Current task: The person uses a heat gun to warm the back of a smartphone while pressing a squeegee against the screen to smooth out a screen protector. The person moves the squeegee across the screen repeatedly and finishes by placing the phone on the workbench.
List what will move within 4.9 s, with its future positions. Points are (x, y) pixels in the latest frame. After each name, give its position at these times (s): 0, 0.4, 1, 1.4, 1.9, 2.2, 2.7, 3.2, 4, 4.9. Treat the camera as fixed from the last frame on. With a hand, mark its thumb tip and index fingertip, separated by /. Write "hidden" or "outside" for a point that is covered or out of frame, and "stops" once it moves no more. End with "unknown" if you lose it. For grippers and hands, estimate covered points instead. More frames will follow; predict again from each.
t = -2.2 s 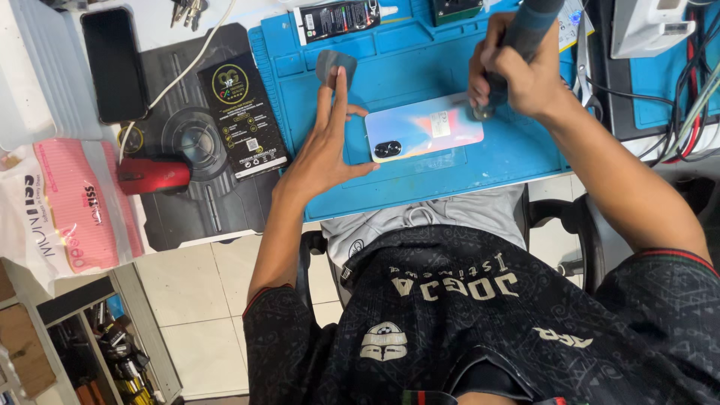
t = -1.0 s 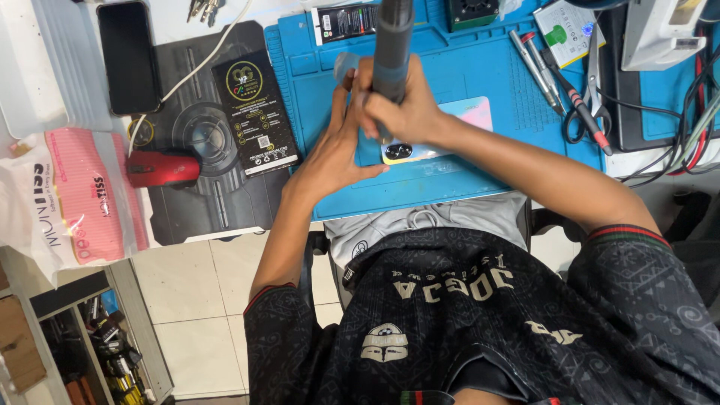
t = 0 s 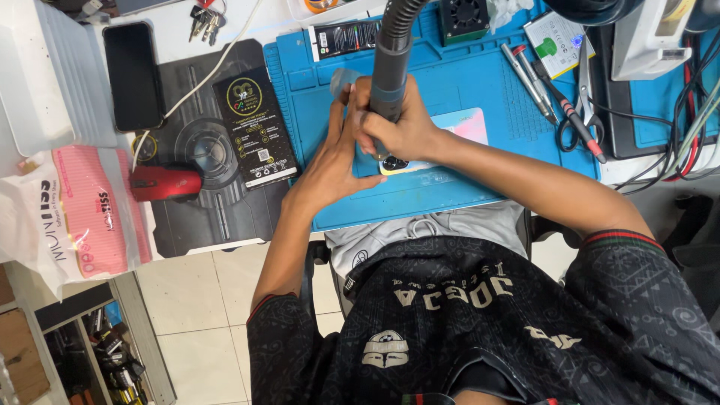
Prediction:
dark grey heat gun with hose: (387, 92) (392, 92) (503, 38) (545, 64) (457, 100) (390, 106) (388, 74) (425, 100) (518, 88) (540, 58)
right hand: (360, 115)/(374, 123) (362, 116)/(372, 117) (472, 36)/(476, 33) (516, 65)/(523, 78) (424, 120)/(436, 125) (366, 129)/(375, 130) (362, 87)/(371, 96) (397, 121)/(407, 121) (486, 98)/(495, 104) (507, 68)/(514, 79)

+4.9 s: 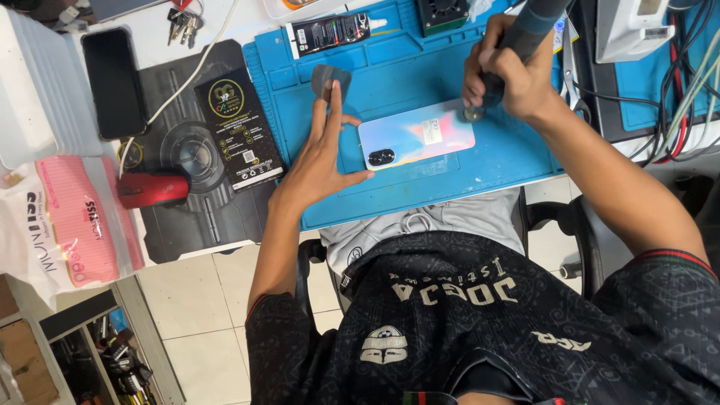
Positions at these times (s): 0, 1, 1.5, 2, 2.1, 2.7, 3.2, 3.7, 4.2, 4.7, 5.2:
dark grey heat gun with hose: (520, 43) (357, 79) (457, 81) (540, 74) (542, 74) (551, 90) (561, 79) (552, 82) (540, 75) (517, 85) (503, 85)
thin translucent grey squeegee card: (331, 82) (324, 81) (332, 83) (334, 85) (336, 83) (338, 87) (347, 92) stops
left hand: (368, 179)/(330, 82) (375, 177)/(348, 113) (369, 177)/(332, 83) (370, 179)/(338, 87) (372, 181)/(342, 91) (382, 184)/(341, 86) (385, 181)/(350, 93) stops
right hand: (487, 55)/(495, 66) (332, 101)/(344, 104) (423, 107)/(436, 110) (505, 92)/(511, 94) (505, 92)/(511, 97) (508, 108)/(515, 115) (521, 98)/(524, 107) (507, 98)/(513, 105) (498, 95)/(505, 102) (476, 113)/(490, 116) (464, 106)/(473, 110)

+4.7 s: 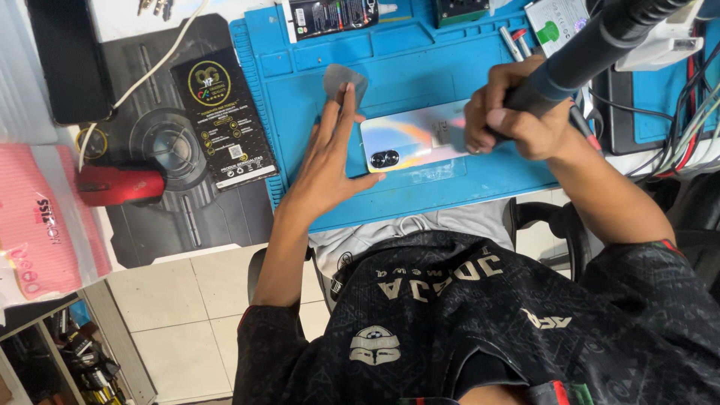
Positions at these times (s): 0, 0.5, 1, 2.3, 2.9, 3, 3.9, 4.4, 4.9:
dark grey heat gun with hose: (542, 90) (529, 89) (421, 100) (412, 77) (492, 45) (523, 41) (396, 76) (445, 113) (541, 105)
right hand: (494, 117)/(507, 120) (483, 108)/(491, 113) (383, 122)/(397, 121) (363, 87)/(382, 91) (441, 55)/(460, 62) (474, 46)/(491, 53) (346, 83)/(373, 95) (400, 135)/(427, 134) (492, 111)/(518, 121)

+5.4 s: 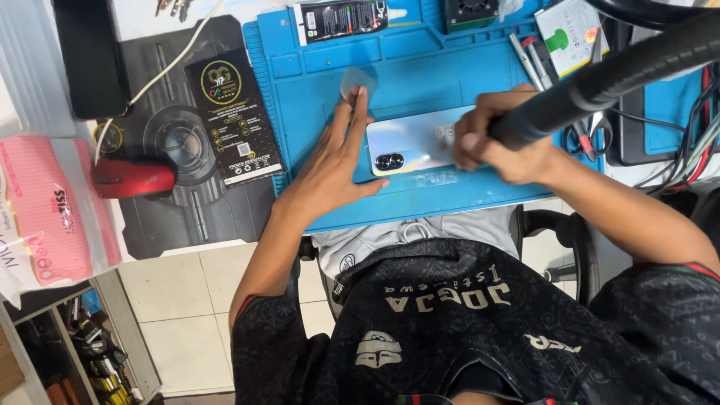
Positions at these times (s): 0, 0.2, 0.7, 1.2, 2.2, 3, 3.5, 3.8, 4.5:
dark grey heat gun with hose: (522, 124) (572, 113) (551, 91) (563, 69) (412, 97) (581, 50) (465, 69) (430, 83) (464, 52)
right hand: (468, 138)/(492, 147) (515, 120)/(532, 130) (499, 93)/(516, 104) (507, 74)/(524, 90) (360, 113)/(386, 116) (521, 56)/(543, 72) (399, 83)/(427, 90) (365, 101)/(395, 105) (408, 60)/(427, 61)

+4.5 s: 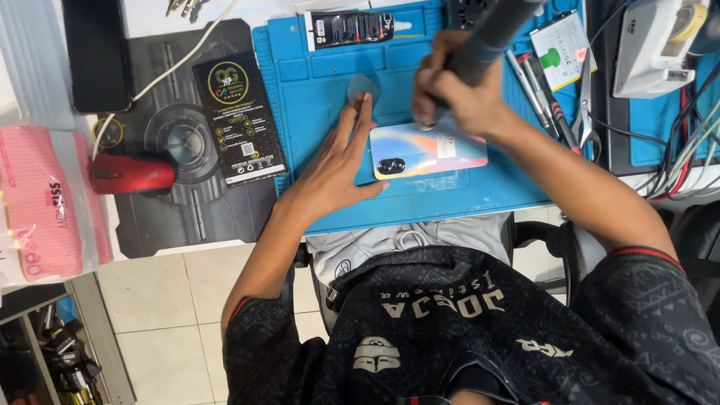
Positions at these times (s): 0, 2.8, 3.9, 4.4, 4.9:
dark grey heat gun with hose: (470, 62) (572, 115) stops
thin translucent grey squeegee card: (362, 90) hidden (460, 200) (462, 201) (467, 194)
right hand: (418, 68)/(435, 69) (518, 130)/(530, 138) stops

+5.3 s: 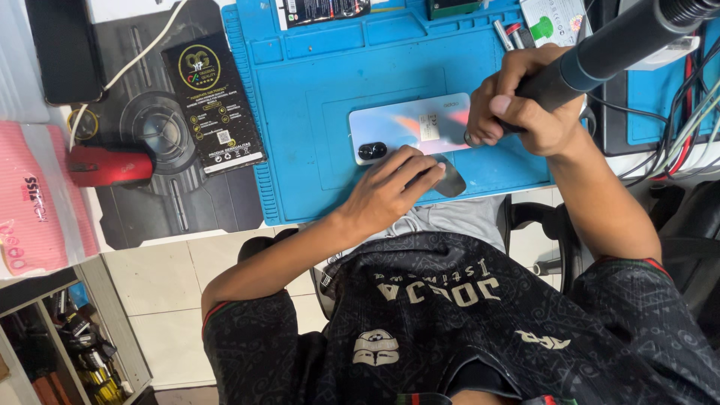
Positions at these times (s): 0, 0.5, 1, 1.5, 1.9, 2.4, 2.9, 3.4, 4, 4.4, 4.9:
dark grey heat gun with hose: (555, 82) (557, 86) (555, 84) (462, 48) (436, 51) (426, 60) (461, 45) (458, 47) (455, 50) (449, 52) (447, 42)
thin translucent grey squeegee card: (447, 178) (448, 182) (455, 175) (434, 167) (434, 167) (434, 167) (432, 154) (443, 142) (453, 138) hidden hidden
left hand: (422, 184)/(440, 166) (424, 190)/(441, 171) (443, 196)/(449, 162) (444, 119)/(399, 25) (436, 113)/(399, 8) (461, 63)/(452, 41) (497, 42)/(487, 48) (492, 55)/(483, 52) (487, 62)/(482, 55) (485, 60)/(478, 54) (485, 50)/(476, 49)
right hand: (499, 99)/(515, 110) (500, 103)/(515, 112) (499, 101)/(512, 112) (419, 57)/(432, 63) (412, 86)/(430, 42) (456, 180)/(462, 127) (450, 162)/(447, 145) (465, 162)/(462, 146) (477, 162)/(470, 144) (546, 51)/(538, 49) unknown

